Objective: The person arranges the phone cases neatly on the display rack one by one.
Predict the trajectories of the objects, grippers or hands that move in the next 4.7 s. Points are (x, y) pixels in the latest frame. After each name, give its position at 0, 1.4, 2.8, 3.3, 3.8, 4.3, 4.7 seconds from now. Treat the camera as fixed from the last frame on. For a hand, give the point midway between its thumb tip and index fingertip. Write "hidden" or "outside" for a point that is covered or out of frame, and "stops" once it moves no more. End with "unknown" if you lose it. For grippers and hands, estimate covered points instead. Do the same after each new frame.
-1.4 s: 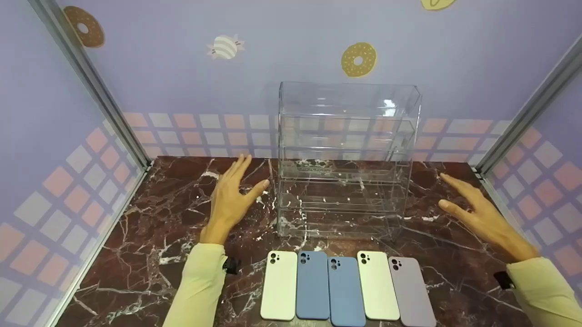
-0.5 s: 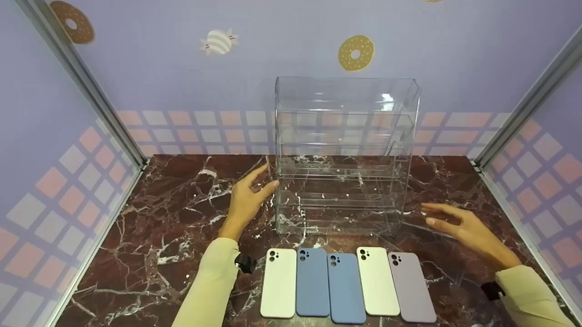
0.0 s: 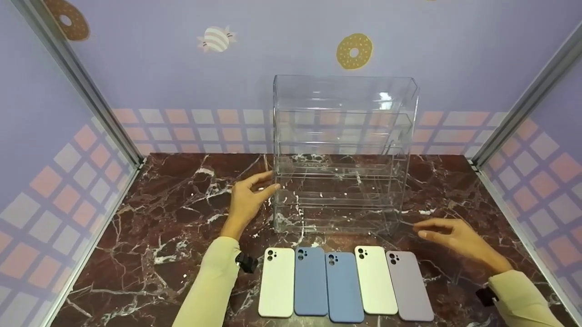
lavender phone case: (409, 285) (410, 284) (412, 266) (412, 242) (408, 203) (398, 154) (389, 115)
right hand: (413, 226) (401, 257) (412, 236) (421, 213) (424, 176) (418, 126) (411, 85)

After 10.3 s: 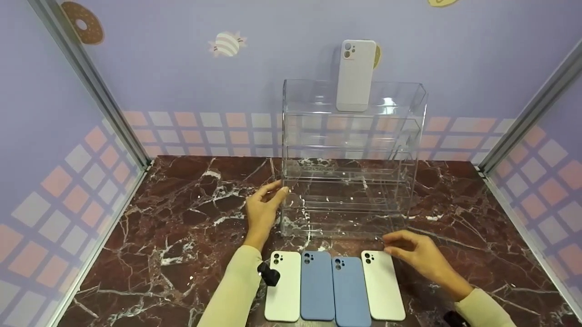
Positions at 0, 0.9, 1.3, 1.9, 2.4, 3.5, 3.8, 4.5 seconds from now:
cream white phone case: (383, 285) (383, 285) (383, 285) (384, 285) (385, 281) (385, 218) (383, 198) (377, 153)
right hand: (381, 241) (379, 256) (379, 259) (381, 260) (386, 246) (398, 189) (397, 168) (392, 123)

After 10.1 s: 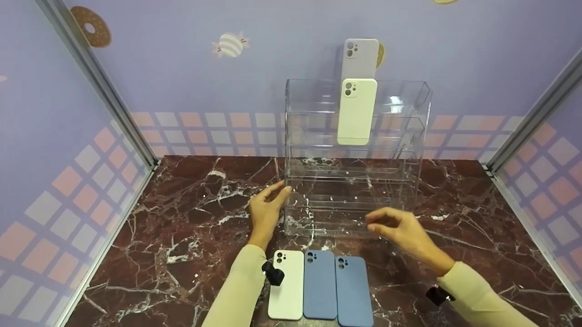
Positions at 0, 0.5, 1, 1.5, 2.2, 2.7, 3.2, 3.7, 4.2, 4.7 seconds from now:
blue phone case: (354, 291) (354, 291) (354, 291) (354, 291) (353, 291) (354, 290) (358, 272) (362, 238) (365, 188) (363, 151)
right hand: (364, 219) (359, 242) (356, 255) (355, 261) (356, 262) (358, 261) (362, 242) (373, 212) (380, 163) (380, 124)

